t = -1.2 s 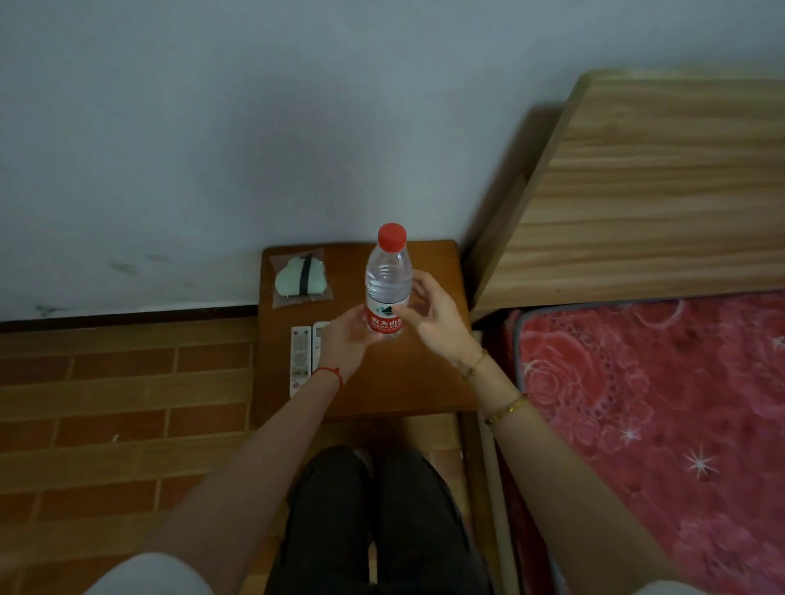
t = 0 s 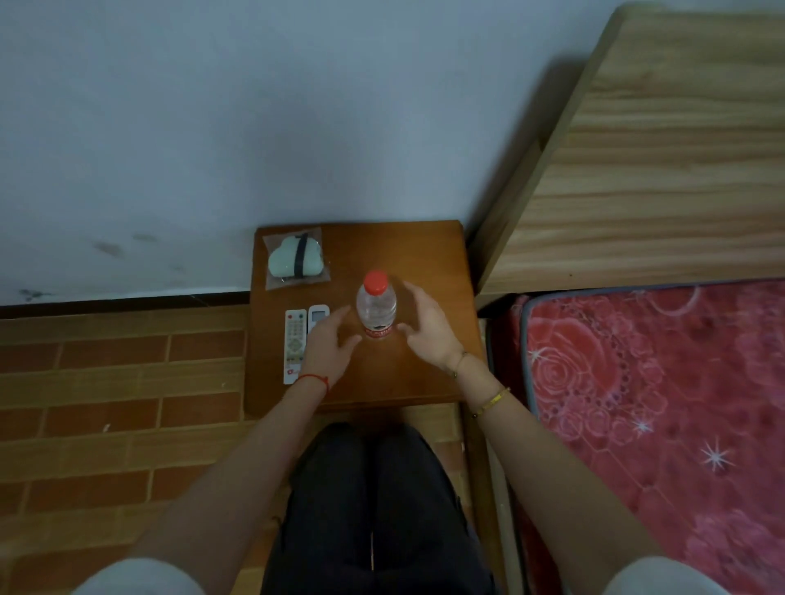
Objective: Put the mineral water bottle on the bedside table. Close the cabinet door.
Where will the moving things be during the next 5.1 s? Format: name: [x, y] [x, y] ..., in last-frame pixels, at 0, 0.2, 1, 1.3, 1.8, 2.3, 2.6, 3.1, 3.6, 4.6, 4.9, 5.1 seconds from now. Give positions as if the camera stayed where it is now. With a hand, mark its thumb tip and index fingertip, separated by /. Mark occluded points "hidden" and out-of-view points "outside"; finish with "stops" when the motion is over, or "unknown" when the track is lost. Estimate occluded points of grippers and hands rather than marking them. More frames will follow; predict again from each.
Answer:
left hand: [359, 336]/[349, 305] [331, 320]/[325, 287] [190, 357]/[192, 247] outside/[36, 277] unknown
right hand: [397, 328]/[407, 284] [413, 306]/[427, 263] [510, 293]/[530, 221] [468, 289]/[490, 208] outside unknown

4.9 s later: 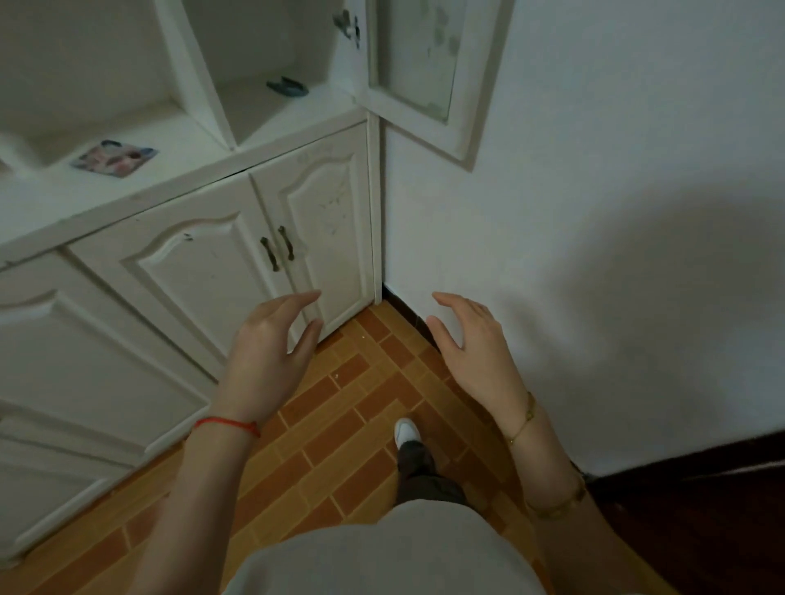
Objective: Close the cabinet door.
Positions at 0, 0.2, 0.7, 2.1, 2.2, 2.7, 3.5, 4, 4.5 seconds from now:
white cabinet door with glass panel: [426, 67] [426, 67] [426, 67] outside outside outside outside outside outside
left hand: [319, 324]/[318, 297] [343, 247]/[340, 225] [399, 92]/[395, 68] outside outside outside outside stops
right hand: [431, 317]/[433, 293] [435, 245]/[436, 227] [468, 90]/[469, 71] outside outside outside outside outside outside

